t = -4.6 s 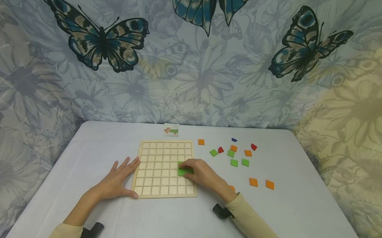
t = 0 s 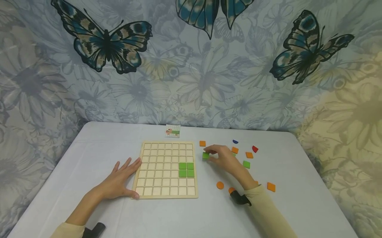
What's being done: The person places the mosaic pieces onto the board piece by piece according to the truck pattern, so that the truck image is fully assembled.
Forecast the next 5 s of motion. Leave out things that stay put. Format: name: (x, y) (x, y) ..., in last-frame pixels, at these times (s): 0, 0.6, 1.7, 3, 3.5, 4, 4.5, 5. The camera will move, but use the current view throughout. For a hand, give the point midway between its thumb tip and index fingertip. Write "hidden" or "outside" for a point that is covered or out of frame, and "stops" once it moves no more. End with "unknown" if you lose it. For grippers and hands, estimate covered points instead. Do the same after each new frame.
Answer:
green square tile: (205, 155) (197, 157) (186, 165) (175, 166) stops
right hand: (211, 156) (202, 158) (191, 164) (179, 167) (179, 166) (180, 167) (195, 164) (206, 162)

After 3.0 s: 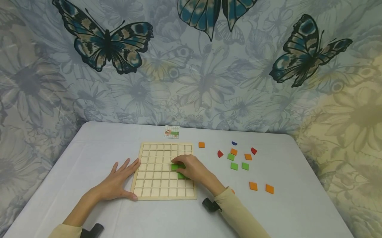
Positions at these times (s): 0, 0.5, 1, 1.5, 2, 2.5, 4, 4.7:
right hand: (178, 168) (178, 167) (179, 168) (195, 165) (205, 164) (222, 163) (241, 166) (234, 162)

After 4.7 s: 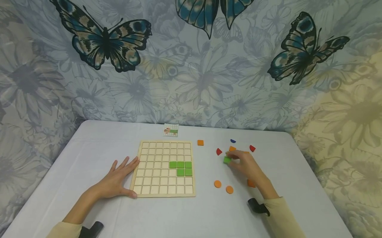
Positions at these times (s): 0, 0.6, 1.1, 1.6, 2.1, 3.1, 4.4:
green square tile: (227, 160) (215, 158) (207, 156) (198, 157) (189, 159) (178, 164) (167, 164)
right hand: (233, 160) (220, 158) (213, 157) (203, 158) (194, 159) (183, 163) (170, 165)

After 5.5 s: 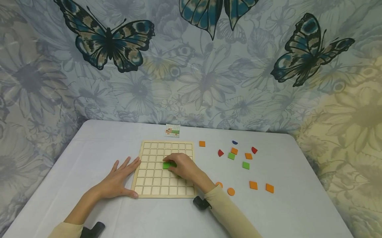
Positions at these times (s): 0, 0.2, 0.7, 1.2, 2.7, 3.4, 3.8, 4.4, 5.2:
green square tile: (246, 165) (246, 165) (246, 165) (246, 165) hidden (246, 164) (246, 165) (241, 164) (231, 163)
right hand: (170, 166) (170, 166) (172, 165) (190, 160) (236, 160) (252, 163) (253, 165) (248, 163) (237, 164)

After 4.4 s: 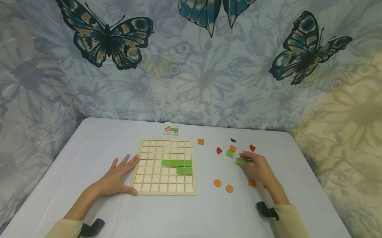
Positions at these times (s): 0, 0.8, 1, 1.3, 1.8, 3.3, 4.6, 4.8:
green square tile: (239, 161) (229, 160) (227, 160) (224, 161) (215, 160) (186, 168) (174, 170) (174, 170)
right hand: (247, 161) (235, 161) (233, 161) (229, 161) (221, 161) (190, 169) (178, 171) (177, 171)

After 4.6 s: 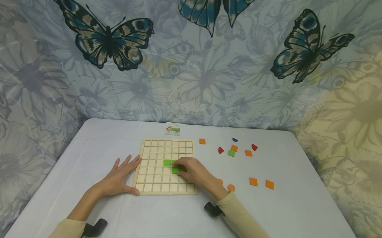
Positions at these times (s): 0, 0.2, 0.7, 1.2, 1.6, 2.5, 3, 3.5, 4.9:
right hand: (179, 171) (179, 171) (178, 171) (180, 169) (191, 163) (211, 157) (222, 155) (235, 153) (234, 152)

